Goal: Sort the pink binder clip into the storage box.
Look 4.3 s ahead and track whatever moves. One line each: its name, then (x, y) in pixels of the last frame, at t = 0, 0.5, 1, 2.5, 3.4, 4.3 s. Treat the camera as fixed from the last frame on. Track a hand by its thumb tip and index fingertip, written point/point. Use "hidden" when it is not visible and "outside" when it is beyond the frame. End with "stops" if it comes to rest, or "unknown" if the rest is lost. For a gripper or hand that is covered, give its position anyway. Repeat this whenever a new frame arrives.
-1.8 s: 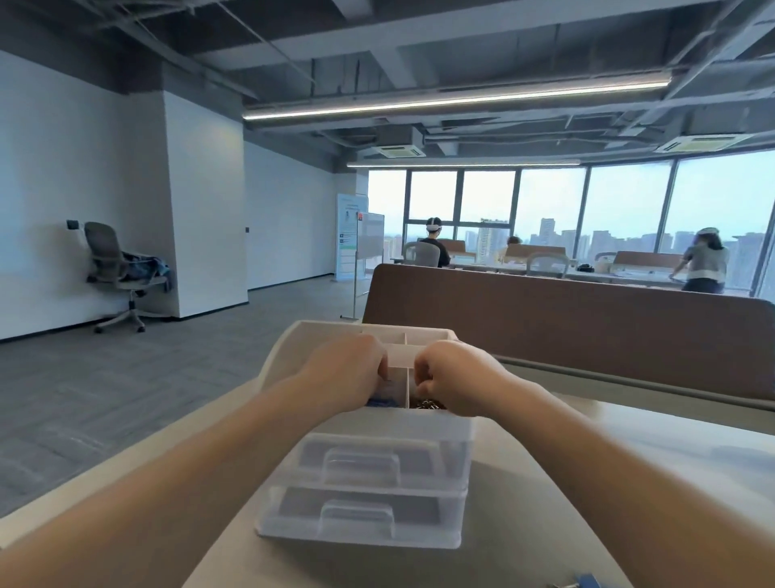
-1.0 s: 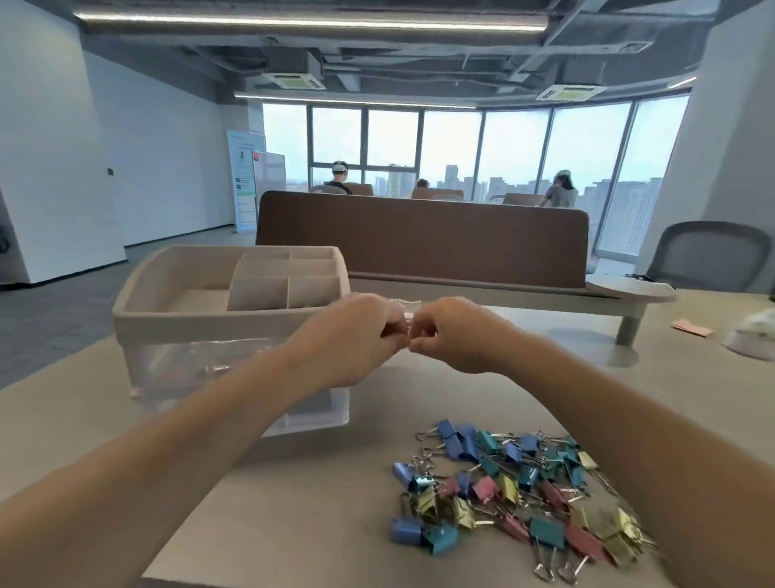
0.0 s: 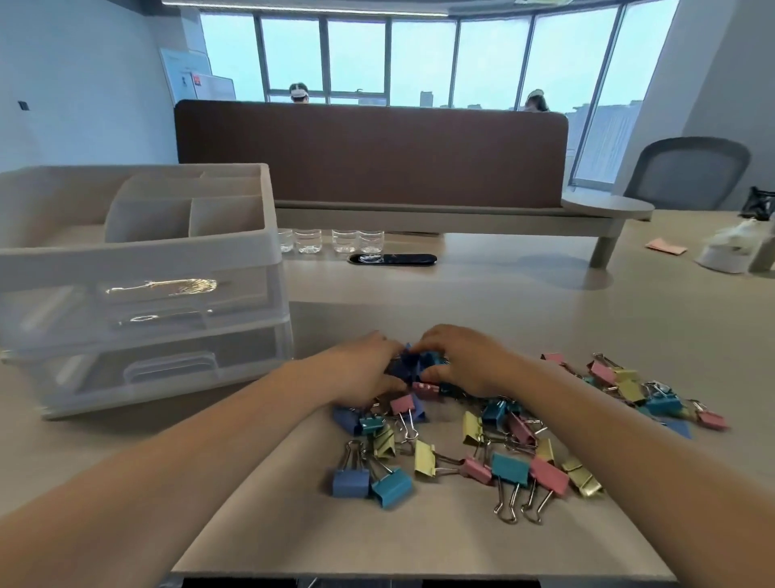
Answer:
pile of colored binder clips: (454, 430) (453, 424) (459, 418) (466, 421) (474, 415) (464, 413)
left hand: (406, 384)/(402, 360) (415, 348)/(408, 333) (415, 333)/(410, 333) (410, 340)/(410, 319) (353, 416)/(356, 393) (387, 352)/(398, 339)
right hand: (418, 371)/(405, 349) (424, 352)/(420, 331) (443, 326)/(444, 321) (441, 346)/(436, 325) (370, 440)/(367, 402) (443, 343)/(428, 327)

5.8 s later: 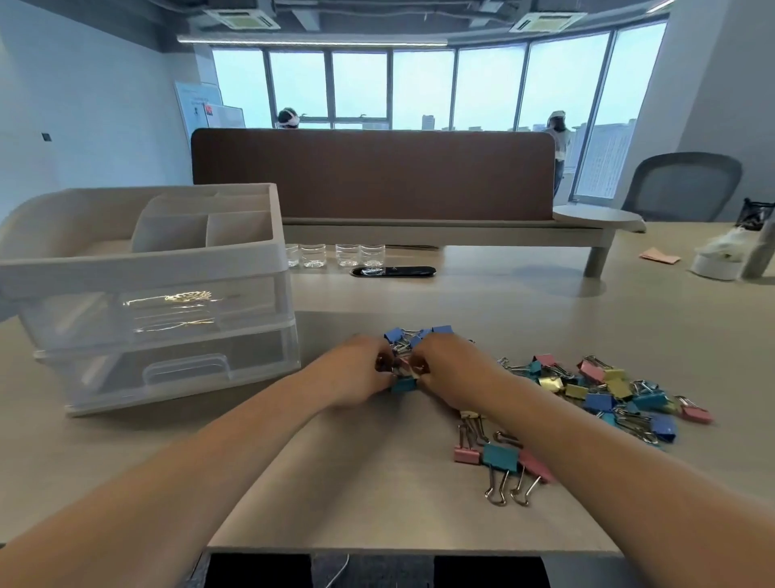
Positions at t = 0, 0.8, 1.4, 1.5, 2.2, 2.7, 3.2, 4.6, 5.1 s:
pile of colored binder clips: (466, 394) (503, 399) (484, 389) (481, 390) (497, 378) (503, 381) (485, 371) (522, 386) (510, 381)
left hand: (396, 374)/(390, 367) (492, 411)/(481, 382) (443, 374)/(442, 372) (439, 372)/(443, 369) (446, 369)/(461, 359) (492, 395)/(504, 351) (458, 374)/(466, 366) (519, 432)/(502, 418) (512, 392)/(495, 377)
right hand: (420, 371)/(417, 374) (495, 402)/(475, 366) (467, 366)/(472, 356) (465, 354)/(473, 346) (516, 323)/(499, 324) (520, 389)/(511, 337) (508, 359)/(495, 357) (547, 398)/(543, 361) (517, 369)/(513, 333)

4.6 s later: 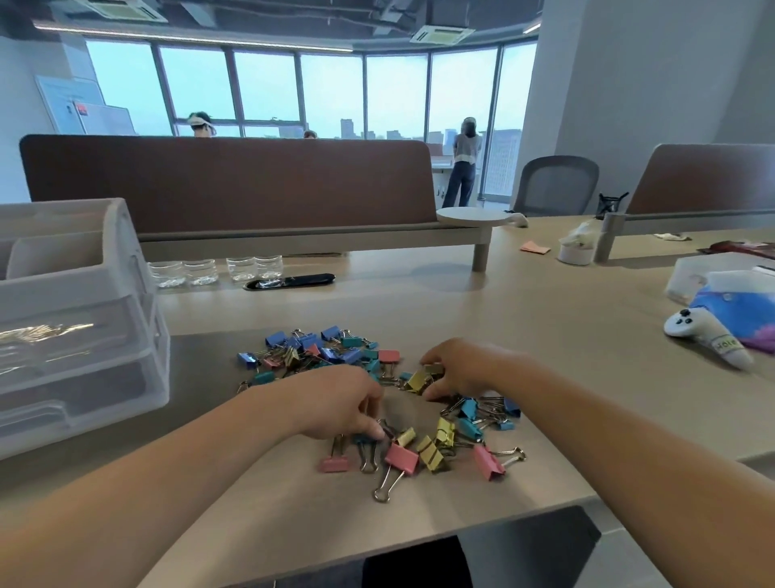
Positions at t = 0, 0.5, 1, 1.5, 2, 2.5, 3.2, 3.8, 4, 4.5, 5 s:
pile of colored binder clips: (394, 386) (382, 383) (383, 389) (378, 379) (369, 384) (369, 395) (370, 395) (365, 390) stops
bunch of cyan binder clips: hidden hidden hidden hidden hidden hidden hidden (416, 324) (402, 324) (399, 346) hidden
bunch of cyan binder clips: hidden hidden hidden hidden hidden (436, 364) (442, 362) (447, 347) (453, 344) (442, 350) (437, 362)
left hand: (388, 432)/(376, 420) (381, 394)/(369, 381) (443, 467)/(450, 408) (408, 419)/(415, 400) (423, 368)/(429, 350) (425, 350)/(427, 355) (423, 356)/(424, 343) (427, 319)/(427, 315) (411, 323)/(415, 320) (408, 349)/(410, 350) (405, 355)/(407, 356)
right hand: (420, 393)/(421, 357) (392, 370)/(390, 334) (481, 446)/(466, 379) (435, 432)/(444, 377) (447, 367)/(446, 350) (434, 373)/(429, 351) (437, 368)/(435, 354) (441, 348)/(438, 340) (453, 342)/(436, 339) (443, 354)/(426, 356) (422, 386)/(423, 368)

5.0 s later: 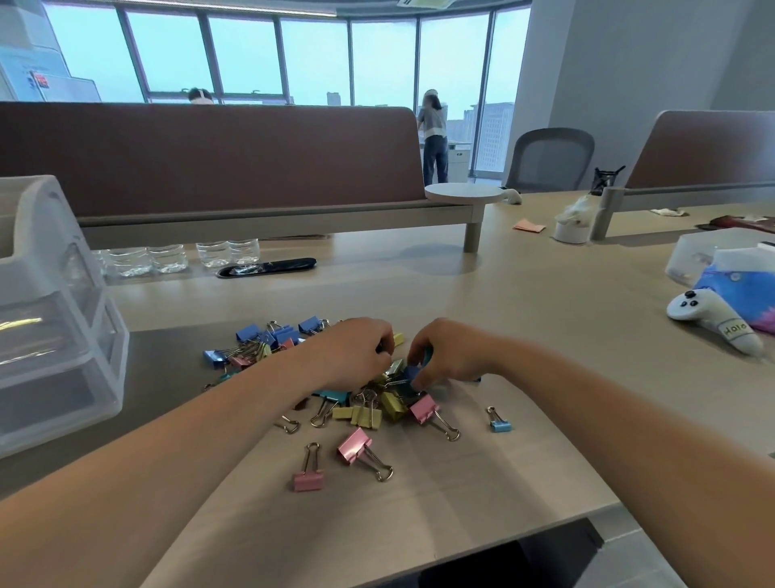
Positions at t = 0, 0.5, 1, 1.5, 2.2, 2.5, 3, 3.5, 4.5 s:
bunch of cyan binder clips: hidden hidden hidden (357, 320) (336, 343) (325, 360) (329, 367) (338, 386) (230, 265)
bunch of cyan binder clips: (425, 356) hidden hidden hidden hidden hidden hidden hidden (280, 275)
left hand: (389, 351)/(391, 351) (415, 380)/(416, 364) (423, 387)/(415, 366) (352, 320)/(371, 322) (338, 346)/(335, 346) (335, 374)/(337, 369) (326, 365)/(337, 373) (333, 394)/(349, 371) (235, 271)/(232, 271)
right hand: (408, 384)/(409, 363) (427, 364)/(446, 351) (432, 363)/(443, 349) (410, 338)/(403, 335) (375, 347)/(370, 347) (370, 350)/(368, 346) (367, 350)/(363, 343) (367, 360)/(363, 353) (260, 279)/(255, 278)

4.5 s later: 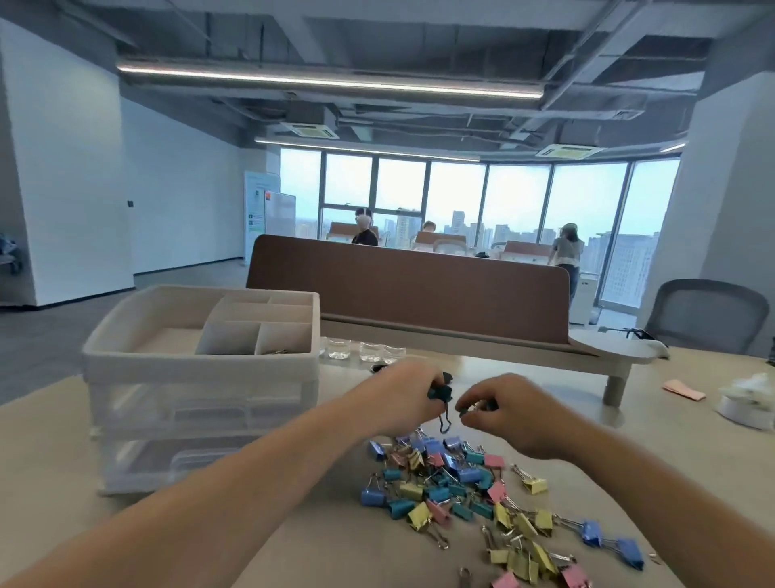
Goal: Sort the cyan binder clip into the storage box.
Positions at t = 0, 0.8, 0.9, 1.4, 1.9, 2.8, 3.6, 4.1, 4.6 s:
pile of colored binder clips: (460, 491) (460, 491) (460, 491) (460, 491) (460, 491) (460, 491) (460, 491) (438, 492) (439, 495)
bunch of cyan binder clips: (441, 393) (268, 281) (262, 283) (253, 297) (261, 307) hidden hidden hidden hidden
bunch of cyan binder clips: (472, 409) (291, 287) (284, 289) (282, 304) hidden hidden hidden hidden hidden
bunch of cyan binder clips: hidden hidden hidden hidden hidden hidden hidden (402, 507) (413, 492)
left hand: (445, 399)/(439, 397) (274, 286)/(271, 285) (265, 288)/(262, 288) (242, 302)/(256, 293) (257, 309)/(263, 304) (299, 297)/(294, 303) (416, 462)/(413, 461) (393, 516)/(417, 494) (420, 502)/(417, 477)
right hand: (460, 409)/(450, 404) (278, 293)/(278, 292) (273, 294)/(273, 293) (281, 310)/(263, 304) (285, 303)/(274, 300) (309, 301)/(301, 306) (449, 457)/(444, 457) (453, 495)/(422, 476) (438, 500)/(431, 483)

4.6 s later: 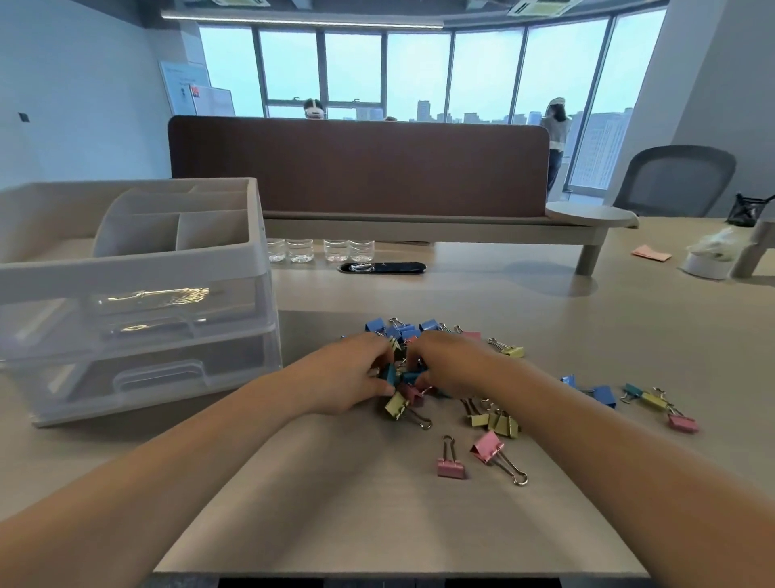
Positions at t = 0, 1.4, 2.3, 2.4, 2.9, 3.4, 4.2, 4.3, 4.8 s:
pile of colored binder clips: (418, 376) (453, 378) stops
bunch of cyan binder clips: (390, 376) (457, 382) (439, 360) (428, 356) (396, 333) (381, 325) (342, 294) (327, 279) (167, 160)
bunch of cyan binder clips: hidden (464, 353) (466, 364) (462, 365) (449, 353) (422, 341) (400, 296) (381, 276) (260, 182)
left hand: (398, 384)/(393, 361) (461, 385)/(455, 373) (428, 355)/(443, 355) (419, 349)/(437, 349) (394, 335)/(406, 337) (381, 321)/(392, 317) (350, 290)/(349, 293) (335, 271)/(332, 275) (190, 168)/(183, 160)
right hand: (417, 380)/(409, 366) (469, 348)/(465, 345) (460, 377)/(464, 369) (460, 377)/(469, 374) (435, 365)/(441, 349) (412, 349)/(407, 333) (381, 305)/(394, 301) (363, 286)/(379, 286) (239, 194)/(261, 198)

